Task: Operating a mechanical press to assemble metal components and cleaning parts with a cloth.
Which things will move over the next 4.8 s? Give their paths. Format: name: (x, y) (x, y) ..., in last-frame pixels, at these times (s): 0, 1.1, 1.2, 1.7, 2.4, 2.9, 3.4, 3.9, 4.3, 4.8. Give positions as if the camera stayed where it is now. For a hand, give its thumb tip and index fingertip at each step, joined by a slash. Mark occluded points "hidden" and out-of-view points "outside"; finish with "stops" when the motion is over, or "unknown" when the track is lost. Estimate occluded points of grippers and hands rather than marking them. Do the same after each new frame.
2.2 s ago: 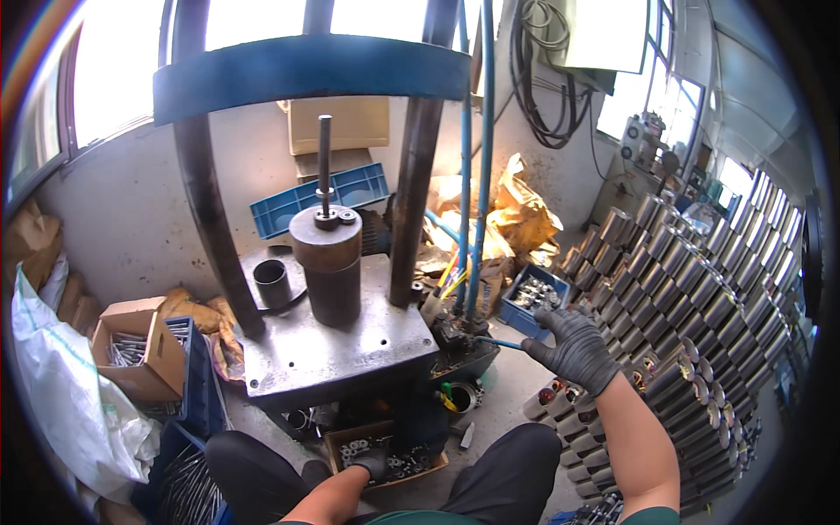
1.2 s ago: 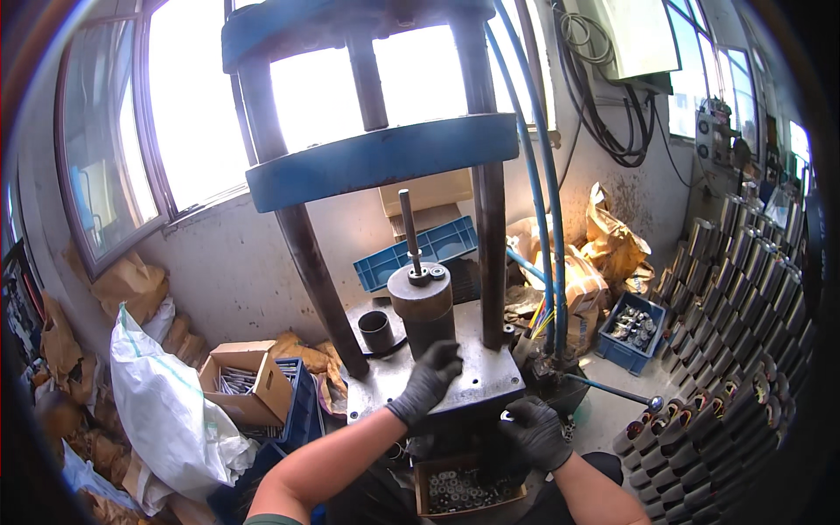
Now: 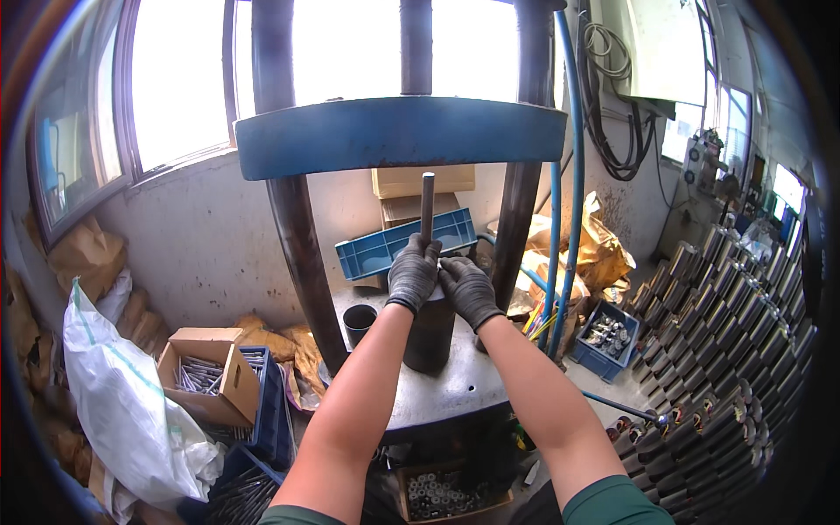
blue lever with ball knob: (617, 406) hidden hidden (602, 400) (604, 374) (592, 408) (593, 411) (594, 413) (594, 412) (610, 359)
steel shaft with fitted rotor: (428, 261) (449, 269) (438, 271) (444, 271) stops
narrow steel tube: (428, 207) (436, 193) (430, 194) (437, 192) (442, 185) stops
left hand: (435, 242)/(426, 243) (447, 219)/(442, 222) (445, 219)/(438, 222) stops
right hand: (442, 272)/(443, 261) (471, 313)/(465, 302) (502, 349)/(498, 339) (630, 419)/(629, 409) (630, 341)/(633, 318) (613, 453)/(614, 447) (614, 456)/(612, 450) (617, 463)/(617, 459) (618, 462)/(617, 458) (643, 290)/(644, 286)

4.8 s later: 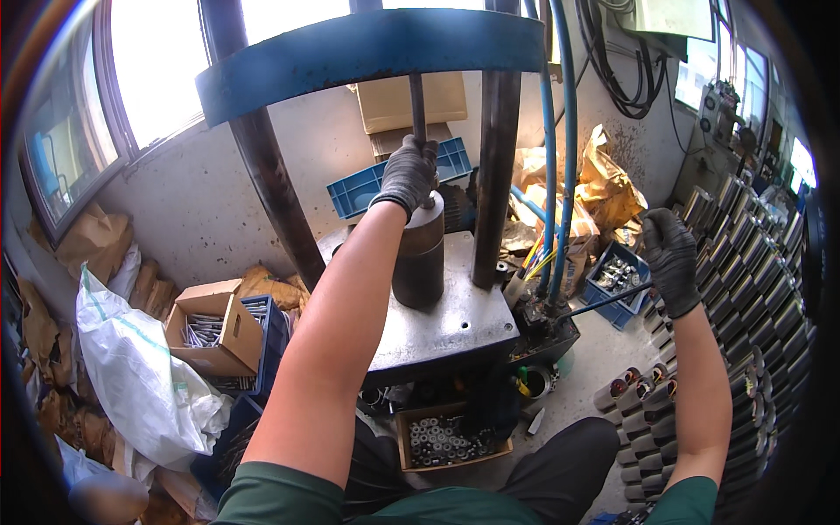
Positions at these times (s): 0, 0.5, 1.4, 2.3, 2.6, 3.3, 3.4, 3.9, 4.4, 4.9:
blue lever with ball knob: (612, 299) (595, 365) (595, 357) (595, 357) (594, 353) (606, 294) (610, 294) (600, 330) (590, 343) (613, 347)
steel shaft with fitted rotor: (428, 198) (429, 198) (424, 198) (424, 198) (425, 198) (424, 196) (430, 187) (431, 353) (445, 376) (470, 415)
narrow steel tube: (419, 110) (420, 108) (412, 114) (413, 115) (413, 114) (410, 113) (410, 121) (387, 300) (384, 319) (383, 317)
left hand: (431, 143)/(422, 150) (432, 142)/(424, 148) (429, 145)/(420, 151) (429, 147)/(422, 152) (430, 147)/(423, 153) (430, 148)/(427, 154) (431, 155)/(430, 156) (403, 305)/(422, 320) (429, 337)/(442, 355) (476, 409)/(487, 396)
right hand: (650, 225)/(651, 220) (614, 429)/(615, 422) (618, 413)/(616, 408) (619, 410)/(618, 403) (622, 404)/(619, 398) (626, 215)/(638, 225) (632, 225)/(640, 230) (634, 310)/(637, 307) (613, 364)/(611, 356) (490, 414)/(462, 431)

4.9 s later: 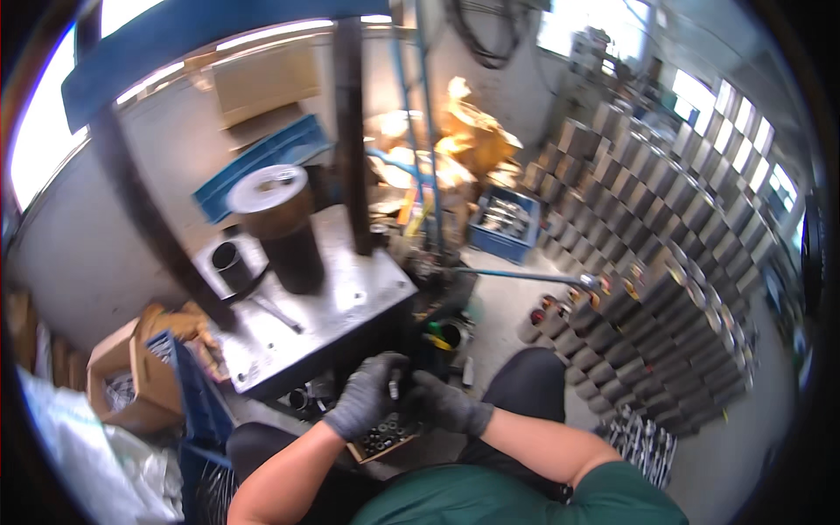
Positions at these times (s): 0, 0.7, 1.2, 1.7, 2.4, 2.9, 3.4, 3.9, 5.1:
steel shaft with fitted rotor: (395, 385) (417, 372) (618, 380) (645, 457) hidden hidden hidden hidden hidden
left hand: (398, 376)/(403, 359) (344, 346)/(349, 328) (321, 289)/(317, 286) (315, 294)/(313, 288) (185, 496)/(181, 491) outside outside outside (210, 327)/(218, 302)
right hand: (414, 377)/(395, 404) (408, 375)/(410, 389) (644, 395)/(634, 409) (639, 456)/(644, 460) (544, 338)/(540, 332) (448, 320)/(443, 322) (470, 329)/(464, 333) (460, 323)/(451, 313) (420, 418)/(418, 415)

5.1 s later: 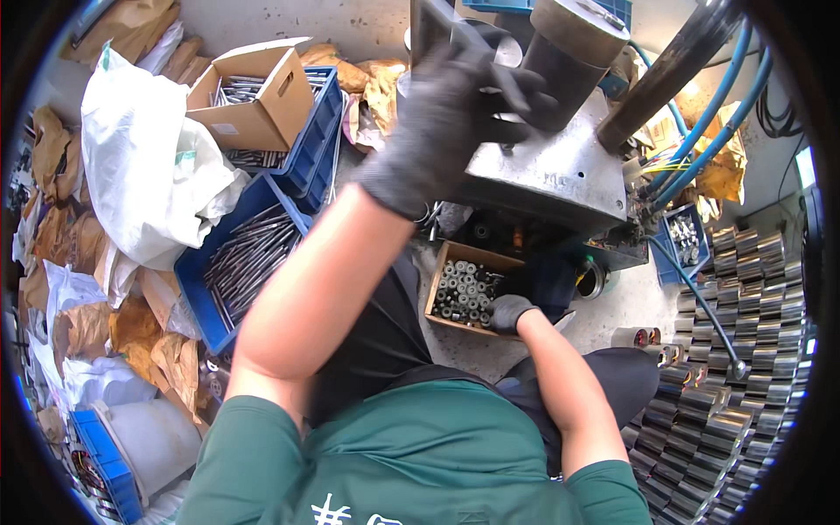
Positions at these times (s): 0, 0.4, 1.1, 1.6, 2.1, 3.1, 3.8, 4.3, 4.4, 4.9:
slim stepped steel shaft: (492, 63) (570, 151) (591, 170) (583, 170) (583, 174) (593, 245) (585, 247) (619, 229) (624, 222) hidden
small ring bearing: hidden hidden hidden hidden hidden (613, 217) (601, 230) hidden hidden hidden
left hand: (468, 61)/(480, 53) (585, 175)/(587, 177) (594, 215)/(597, 212) (587, 214)/(591, 208) (578, 217)/(583, 211) (566, 282)/(566, 265) (559, 278)/(561, 261) (583, 262)/(591, 237) (576, 257)/(586, 234) (252, 281)/(244, 267)
right hand: (496, 321)/(495, 317) (470, 312)/(468, 301) (452, 296)/(454, 283) (471, 315)/(474, 302) (464, 322)/(467, 299) (619, 227)/(618, 210) (614, 226)/(604, 216) (599, 244)/(606, 218) (601, 238)/(606, 211) (613, 234)/(610, 210)

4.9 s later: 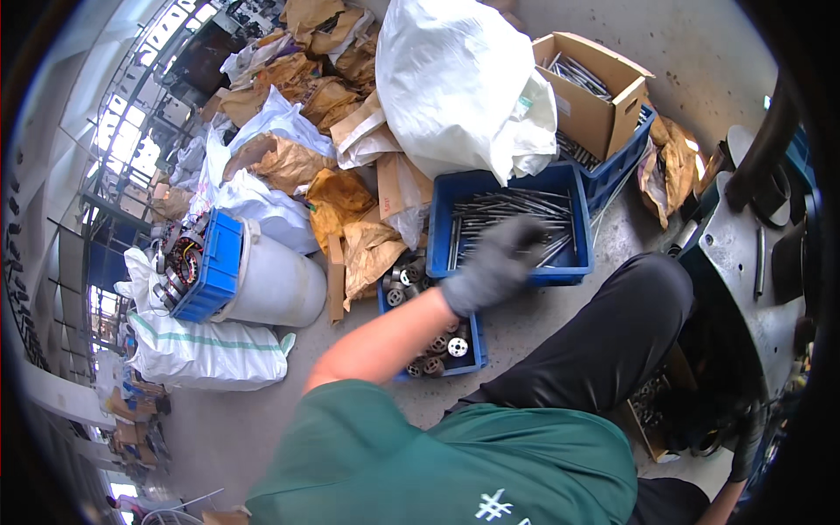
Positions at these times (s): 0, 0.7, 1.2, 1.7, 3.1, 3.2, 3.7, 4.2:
round metal rotor with holes: hidden hidden (378, 341) (386, 346) (715, 240) (755, 284) (761, 322) (750, 323)
left hand: (533, 253)/(531, 236) (382, 337)/(382, 352) (378, 332)/(385, 337) (408, 363)/(403, 338) (720, 243)/(718, 225) (758, 287)/(759, 270) (762, 323)/(773, 314) (753, 329)/(768, 307)
right hand: (749, 403)/(760, 382) (721, 423)/(723, 411) (713, 430)/(713, 420) (714, 437)/(711, 431) unknown

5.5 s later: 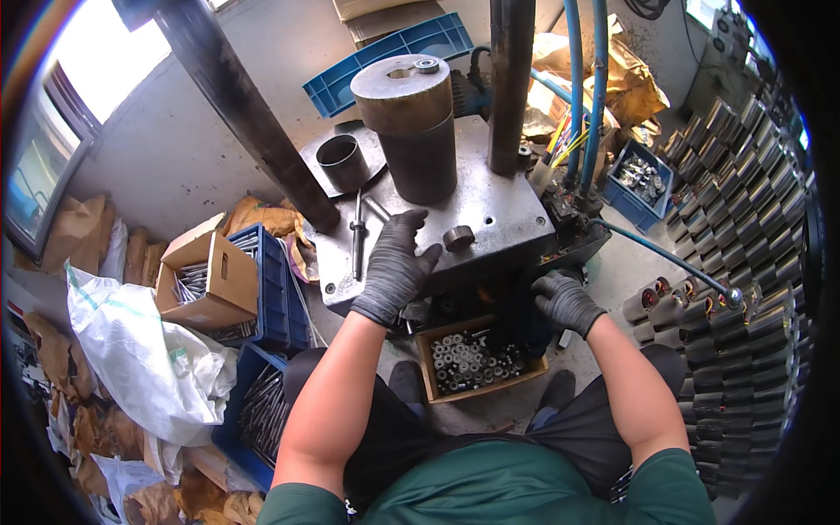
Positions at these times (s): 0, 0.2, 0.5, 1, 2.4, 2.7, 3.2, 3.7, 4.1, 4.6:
round metal rotor with holes: (458, 239) (461, 233) (465, 234) (491, 231) (517, 275) (520, 275) (526, 276) (534, 277) (516, 256) (511, 268)
dark blue cloth: (521, 319) (521, 319) (521, 319) (521, 319) (581, 270) (539, 267) (540, 268) (554, 261) (549, 256) (527, 260)
left hand: (436, 249)/(422, 213) (459, 244)/(452, 207) (464, 237)/(458, 207) (491, 233)/(487, 202) (513, 268)/(513, 247) (539, 286)/(527, 240) (539, 287)/(532, 223) (543, 289)/(526, 233) (525, 271)/(507, 235) (519, 277)/(514, 262)
right hand: (538, 298)/(537, 287) (539, 315)/(541, 302) (543, 333)/(556, 315) (544, 323)/(550, 322) (630, 239)/(622, 241) (576, 261)/(556, 258) (529, 271)/(529, 244) (562, 264)/(545, 251) (545, 264)/(541, 244) (521, 260)/(518, 244)

